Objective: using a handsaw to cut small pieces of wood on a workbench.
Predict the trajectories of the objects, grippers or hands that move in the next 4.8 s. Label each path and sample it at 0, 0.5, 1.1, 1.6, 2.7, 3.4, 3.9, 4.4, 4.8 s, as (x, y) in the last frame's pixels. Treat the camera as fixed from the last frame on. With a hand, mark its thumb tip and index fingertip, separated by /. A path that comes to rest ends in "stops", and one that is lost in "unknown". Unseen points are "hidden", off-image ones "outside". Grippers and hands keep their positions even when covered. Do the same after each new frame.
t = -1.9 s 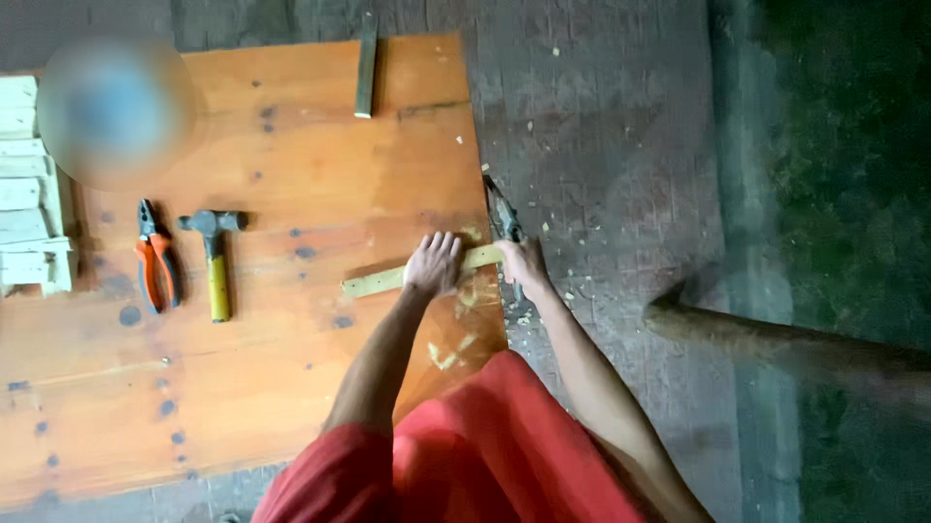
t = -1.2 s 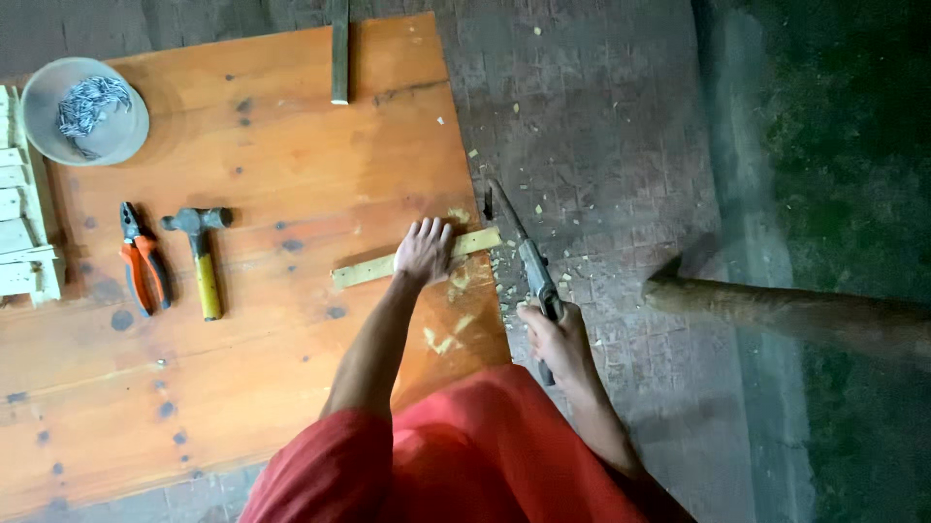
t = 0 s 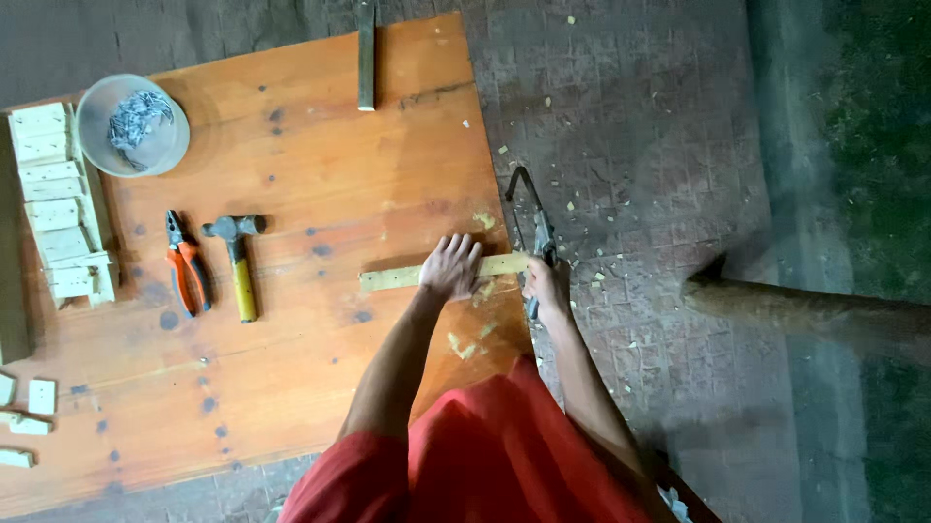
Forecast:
hacksaw: (532, 228) (549, 222) (549, 258) (556, 272) (563, 293) (534, 231) (552, 272) (527, 217) (550, 273)
right hand: (525, 262)/(533, 278) (547, 253)/(561, 276) (549, 299)/(564, 326) (553, 317)/(570, 347) (557, 356)/(576, 382) (528, 265)/(530, 290) (549, 327)/(557, 354) (522, 255)/(527, 281) (545, 330)/(557, 360)

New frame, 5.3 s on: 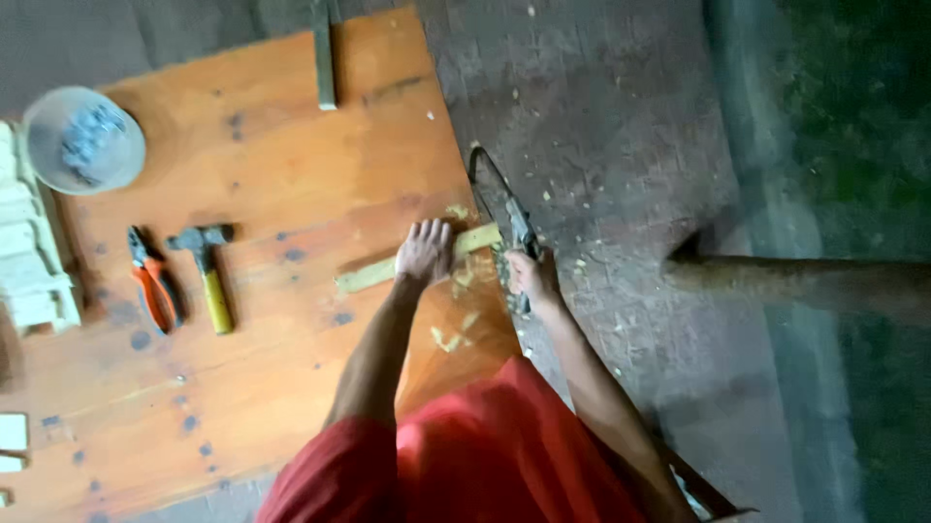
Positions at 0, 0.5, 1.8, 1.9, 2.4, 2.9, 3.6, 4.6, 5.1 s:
hacksaw: (505, 215) (502, 209) (499, 204) (496, 196) (513, 234) (518, 254) (498, 198) (509, 229) (500, 210)
right hand: (504, 250)/(517, 272) (501, 248)/(509, 275) (498, 247)/(511, 269) (498, 229)/(508, 246) (511, 274)/(520, 300) (521, 314)/(534, 341) (502, 226)/(505, 244) (497, 235)/(510, 261) (490, 213)/(504, 228)

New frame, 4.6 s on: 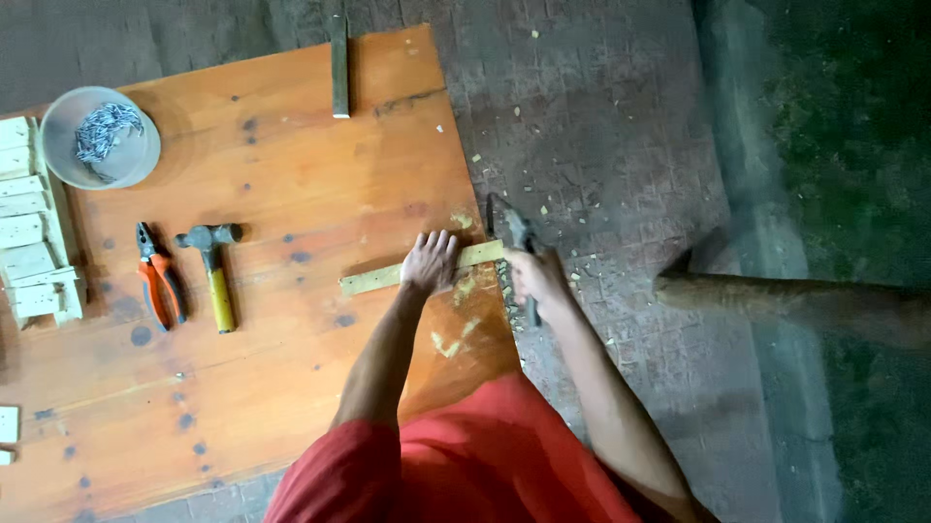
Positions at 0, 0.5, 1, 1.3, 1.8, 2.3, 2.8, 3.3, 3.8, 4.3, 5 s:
hacksaw: (514, 240) (504, 222) (504, 221) (500, 219) (502, 222) (520, 239) (518, 232) (497, 207) (529, 260) (508, 223) (525, 263)
right hand: (502, 245)/(514, 271) (495, 225)/(508, 239) (503, 245)/(512, 261) (497, 232)/(508, 248) (499, 239)/(506, 253) (524, 275)/(542, 295) (516, 256)/(537, 277) (497, 237)/(506, 257) (525, 292)/(541, 320) (507, 256)/(519, 276) (524, 307)/(536, 331)

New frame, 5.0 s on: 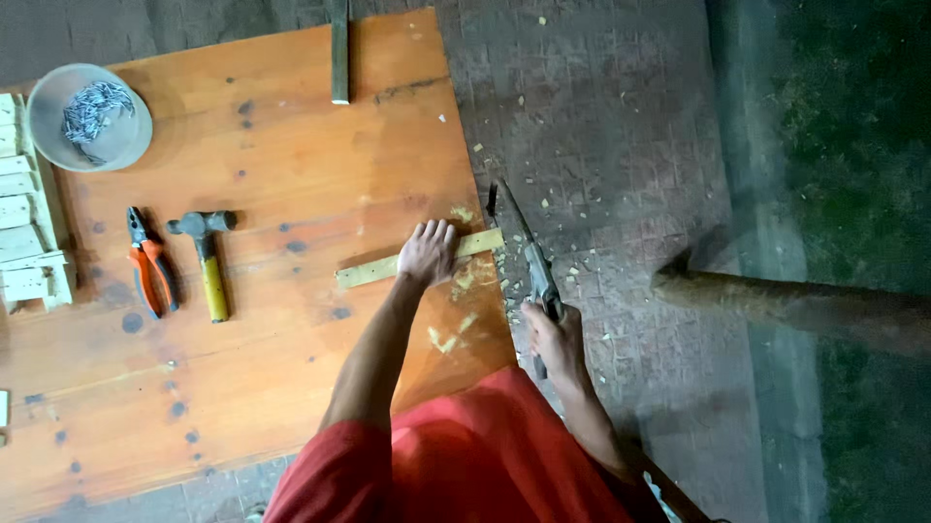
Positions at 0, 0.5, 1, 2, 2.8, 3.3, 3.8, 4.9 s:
hacksaw: (527, 261) (506, 213) (528, 251) (540, 246) (561, 274) (561, 282) (553, 291) (532, 243)
long pale wooden strip: (420, 259) (419, 256) (420, 257) (422, 258) (423, 260) (424, 266) (424, 262) (398, 245)
left hand: (454, 262)/(447, 238) (456, 262)/(446, 240) (455, 261)/(446, 238) (455, 261)/(450, 230) (441, 263)/(431, 249) (432, 271)/(435, 252) (435, 268)/(431, 250) (394, 256)/(400, 234)
right hand: (524, 307)/(535, 331) (502, 246)/(511, 268) (525, 286)/(534, 309) (545, 276)/(557, 298) (567, 304)/(582, 327) (564, 311)/(581, 336) (558, 324)/(576, 343) (542, 310)/(558, 341)

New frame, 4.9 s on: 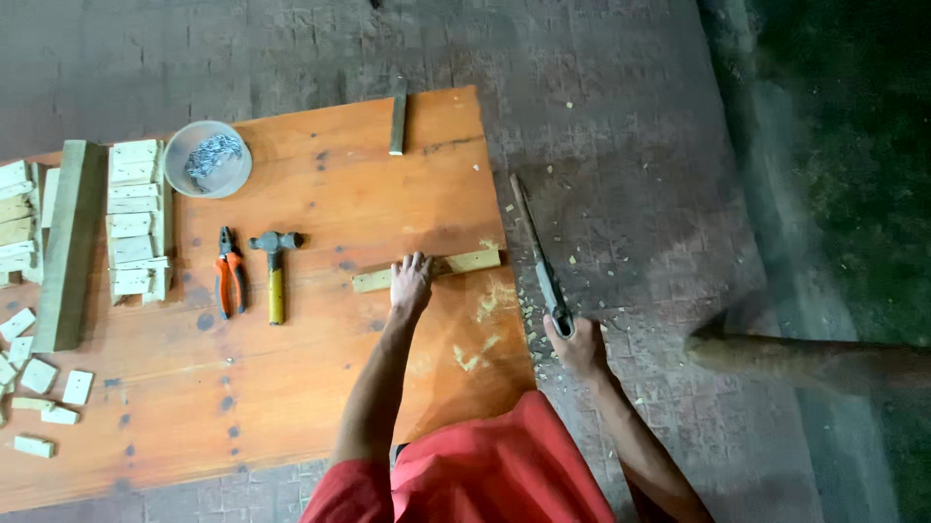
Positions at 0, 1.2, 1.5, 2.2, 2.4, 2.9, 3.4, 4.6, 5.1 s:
hacksaw: (540, 259) (469, 242) (468, 240) (458, 232) stops
short dark wooden strip: (399, 116) (399, 116) (399, 116) (399, 116) (398, 120) (397, 155) (401, 267) (403, 328) (406, 325)
left hand: (424, 282)/(431, 263) (407, 259)/(400, 258) (408, 246)/(402, 246) (410, 170)/(388, 158) (413, 158)/(392, 148) (386, 198)/(378, 187) (368, 299)/(365, 276) (376, 351)/(368, 327) (407, 336)/(407, 320)
right hand: (549, 319)/(562, 347) (473, 330)/(478, 317) (467, 342)/(473, 314) (439, 224)/(445, 227) (422, 216)/(429, 219) (439, 180)/(452, 174) (454, 259)/(463, 251) (453, 341)/(451, 335) (478, 328)/(477, 314)

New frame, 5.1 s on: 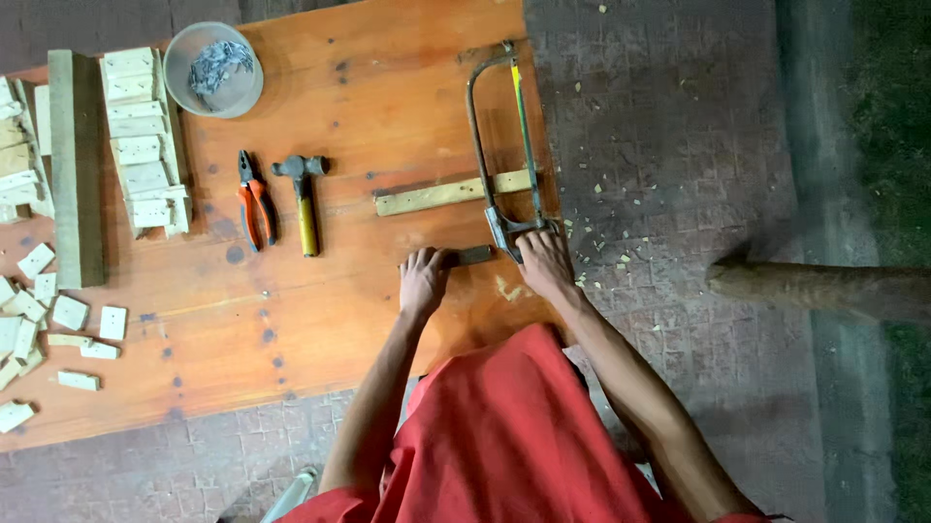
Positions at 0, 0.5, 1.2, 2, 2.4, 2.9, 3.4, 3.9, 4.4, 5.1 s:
hacksaw: (508, 153) (514, 156) (626, 182) (613, 179) (612, 171) (582, 155) (582, 153) (589, 154) (606, 142) (624, 171)
short dark wooden strip: (451, 259) (474, 246) (519, 208) (531, 200) (532, 196) (537, 189) (538, 199) stops
left hand: (448, 271)/(447, 254) (470, 258)/(472, 242) (512, 225)/(517, 207) (526, 195)/(517, 193) (529, 193)/(516, 194) (537, 193)/(522, 193) (546, 224)/(543, 210) (546, 220)/(547, 202) (541, 222)/(541, 206) (539, 222)/(529, 204)
right hand: (521, 262)/(520, 247) (518, 238)/(533, 246) (630, 229)/(634, 267) (607, 240)/(617, 273) (603, 234)/(611, 267) (575, 181)/(575, 201) (578, 192)/(579, 210) (588, 190)/(593, 213) (598, 198)/(603, 221) (613, 234)/(621, 267)

